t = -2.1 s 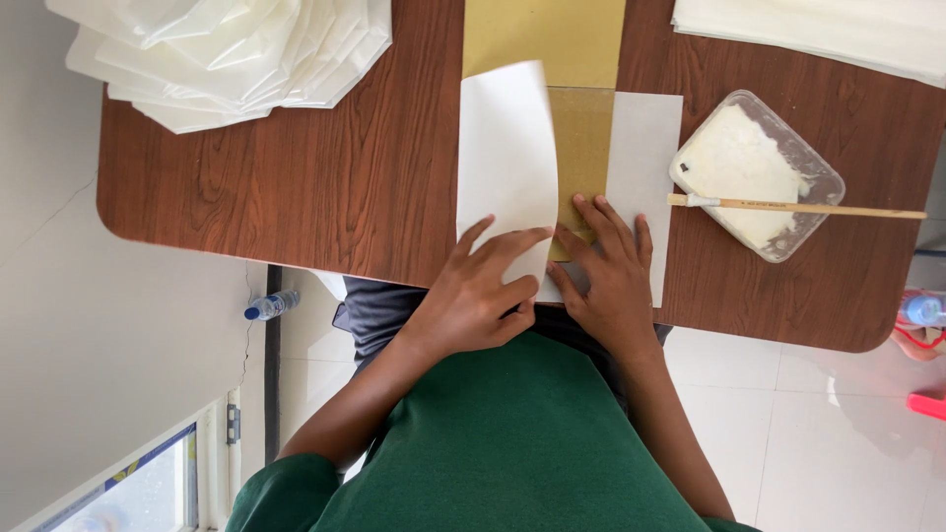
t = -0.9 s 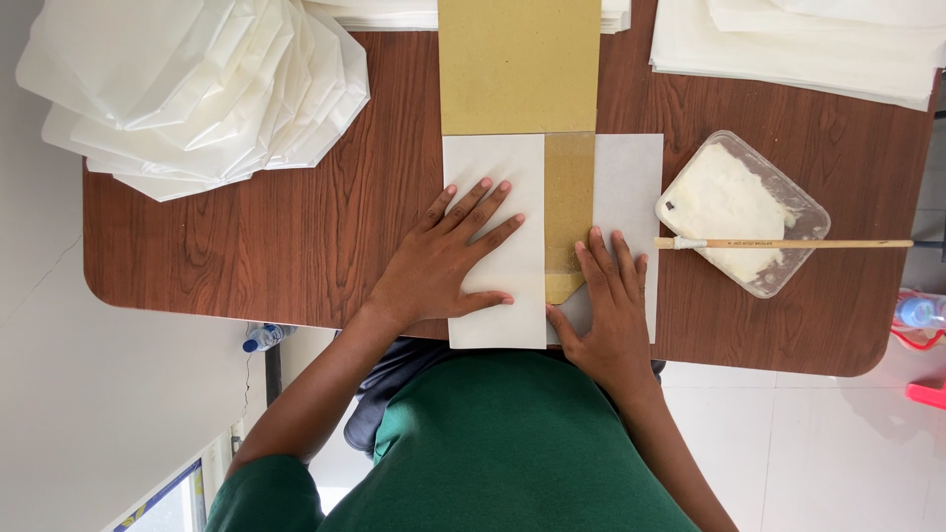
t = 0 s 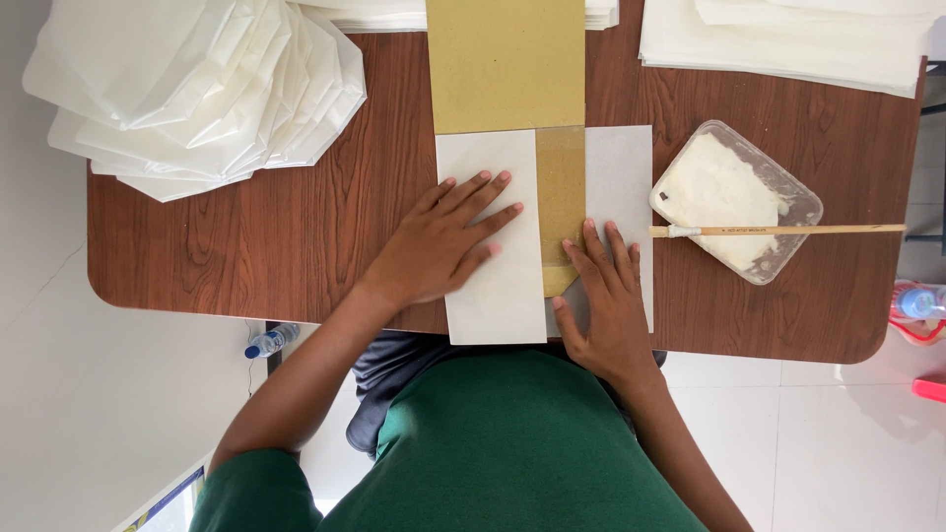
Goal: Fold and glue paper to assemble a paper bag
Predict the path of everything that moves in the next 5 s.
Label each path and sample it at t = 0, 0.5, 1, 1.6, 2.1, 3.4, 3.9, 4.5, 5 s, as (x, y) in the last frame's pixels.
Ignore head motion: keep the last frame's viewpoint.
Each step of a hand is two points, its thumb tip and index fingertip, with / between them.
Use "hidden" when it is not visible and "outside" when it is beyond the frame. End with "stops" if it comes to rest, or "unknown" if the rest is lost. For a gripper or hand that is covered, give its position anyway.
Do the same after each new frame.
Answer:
white paper sheet: (544, 235) (547, 233) (550, 234) (539, 237) (511, 233) (501, 240) (498, 239) (492, 248) (519, 247)
left hand: (497, 251)/(519, 209) (481, 217)/(503, 194) (485, 211)/(513, 182) (486, 207)/(506, 149) (485, 206)/(506, 143) (487, 204)/(504, 149) (489, 205)/(491, 152) (497, 201)/(494, 150) (502, 199)/(502, 147)
right hand: (552, 295)/(563, 243) (461, 321)/(446, 281) (470, 384)/(450, 354) (593, 299)/(624, 272) (536, 317)/(543, 305) (530, 289)/(535, 232) (536, 247)/(555, 189) (528, 202)/(581, 178) (614, 183)/(622, 193)

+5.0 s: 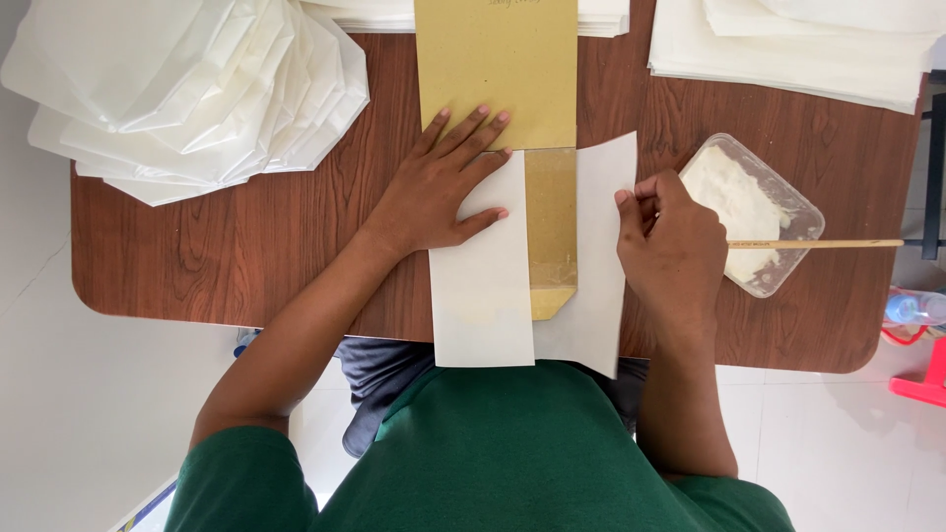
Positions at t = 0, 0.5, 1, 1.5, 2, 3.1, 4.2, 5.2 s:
white paper sheet: (526, 257) (530, 254) (528, 257) (503, 260) (504, 258) (503, 252) stops
left hand: (509, 207)/(510, 155) (512, 208)/(514, 153) (511, 206)/(510, 156) (499, 232)/(506, 170) (509, 252)/(512, 156) (501, 216)/(514, 152) (494, 243)/(495, 172) (475, 224)/(506, 176)
right hand: (625, 196)/(632, 205) (623, 197)/(630, 212) (620, 199)/(624, 217) (529, 206)/(535, 213) (522, 199)/(529, 210) (516, 364)/(503, 303) (521, 243)/(535, 178) (447, 375)/(444, 280)

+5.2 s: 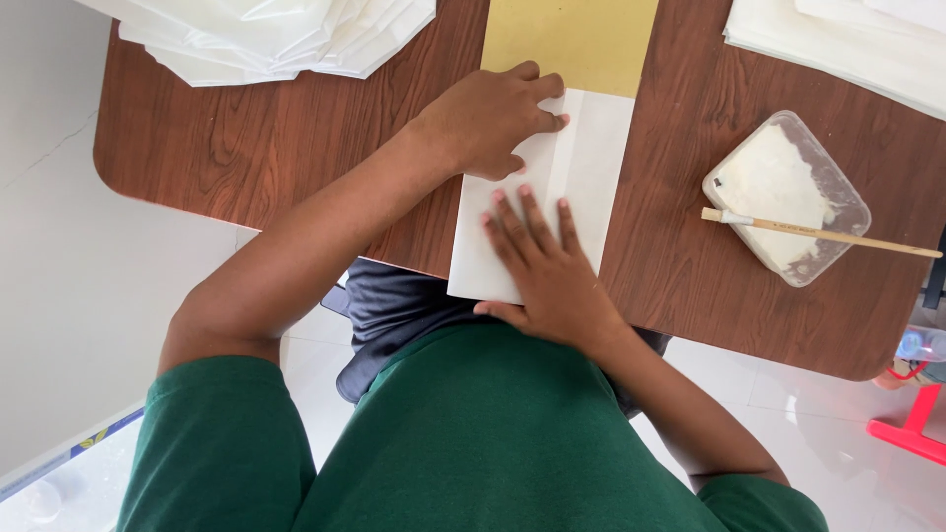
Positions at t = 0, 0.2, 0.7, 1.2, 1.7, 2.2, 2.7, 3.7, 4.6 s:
white paper sheet: (541, 195) (542, 194) (539, 194) (574, 199) (578, 196) (583, 193) (582, 191) (581, 192) (575, 201)
wooden glue brush: (820, 233) (820, 233) (820, 233) (820, 233) (820, 233) (852, 217) outside outside (741, 271)
left hand: (519, 168)/(559, 123) (521, 166)/(559, 124) (526, 168)/(565, 103) (553, 152)/(566, 106) (553, 150)/(568, 106) (558, 148)/(574, 108) (559, 148)/(574, 108) (561, 150)/(569, 115) (551, 254)/(564, 123)
right hand: (471, 310)/(483, 213) (457, 341)/(442, 261) (509, 294)/(515, 237) (642, 295)/(658, 252) (921, 266)/(858, 294) (887, 211)/(886, 241) outside outside (732, 269)/(712, 264)

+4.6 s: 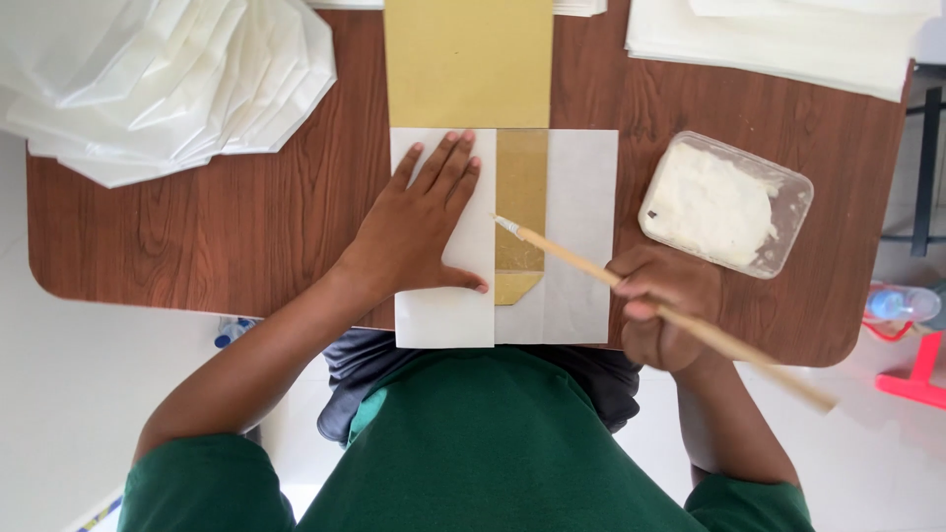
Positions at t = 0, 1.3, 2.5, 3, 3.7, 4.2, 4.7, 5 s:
wooden glue brush: (650, 303) (555, 311) (549, 316) (601, 198) (578, 294) (598, 184) (542, 272) (625, 220)
right hand: (636, 307)/(626, 295) (529, 311)/(535, 296) (526, 328)/(532, 299) (579, 196)/(576, 204) (552, 292)/(554, 287) (567, 180)/(574, 187) (525, 287)/(536, 271) (600, 226)/(586, 230)

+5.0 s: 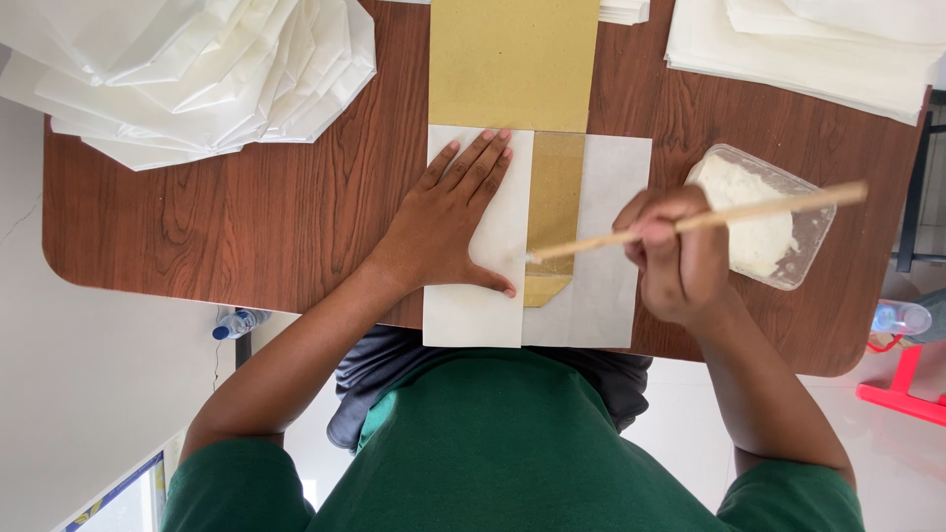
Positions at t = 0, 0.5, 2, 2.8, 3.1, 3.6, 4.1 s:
wooden glue brush: (680, 226) (606, 257) outside (932, 299) (737, 321) (701, 313) (659, 373)
left hand: (518, 294)/(511, 153) (519, 296)/(512, 154) (506, 284)/(524, 155) (510, 290)/(519, 149) (496, 293)/(510, 150) stops
right hand: (653, 230)/(633, 234) (587, 261)/(593, 250) outside outside (728, 313)/(696, 318) (667, 309)/(649, 297) (629, 359)/(622, 360)

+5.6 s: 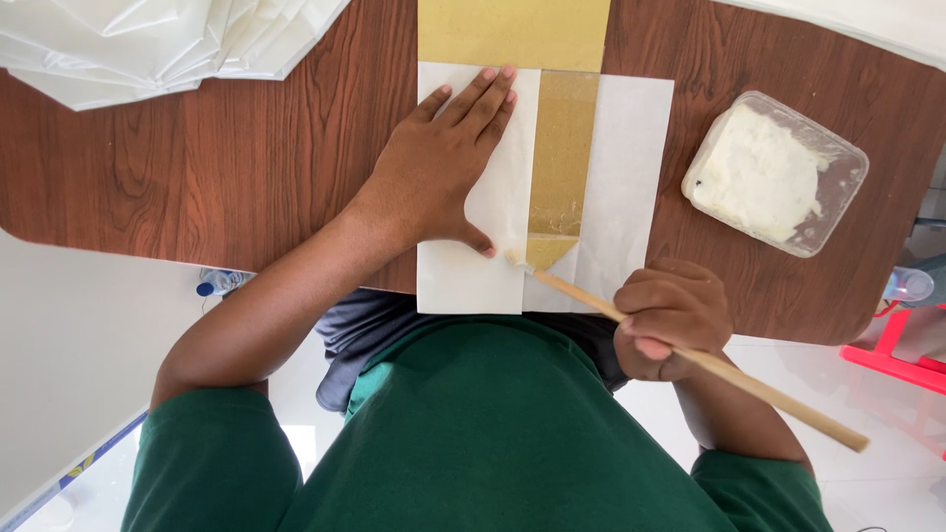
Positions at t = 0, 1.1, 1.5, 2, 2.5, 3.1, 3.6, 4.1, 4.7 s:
wooden glue brush: (673, 344) (669, 367) (677, 344) (634, 346) (715, 312) (700, 370) (660, 342) (654, 304) (839, 200)
left hand: (486, 260)/(512, 96) (485, 260)/(511, 97) (486, 260)/(512, 97) (486, 259)/(512, 97) (487, 260)/(513, 97) (486, 259)/(513, 96) (487, 259)/(514, 95) (489, 258)/(515, 95) (504, 204)/(509, 98)
right hand: (649, 350)/(631, 329) (637, 360)/(619, 337) (655, 348)/(623, 336) (611, 344)/(594, 330) (694, 319)/(660, 298) (671, 367)/(641, 351) (629, 341)/(608, 337) (652, 302)/(627, 306) (933, 202)/(906, 226)

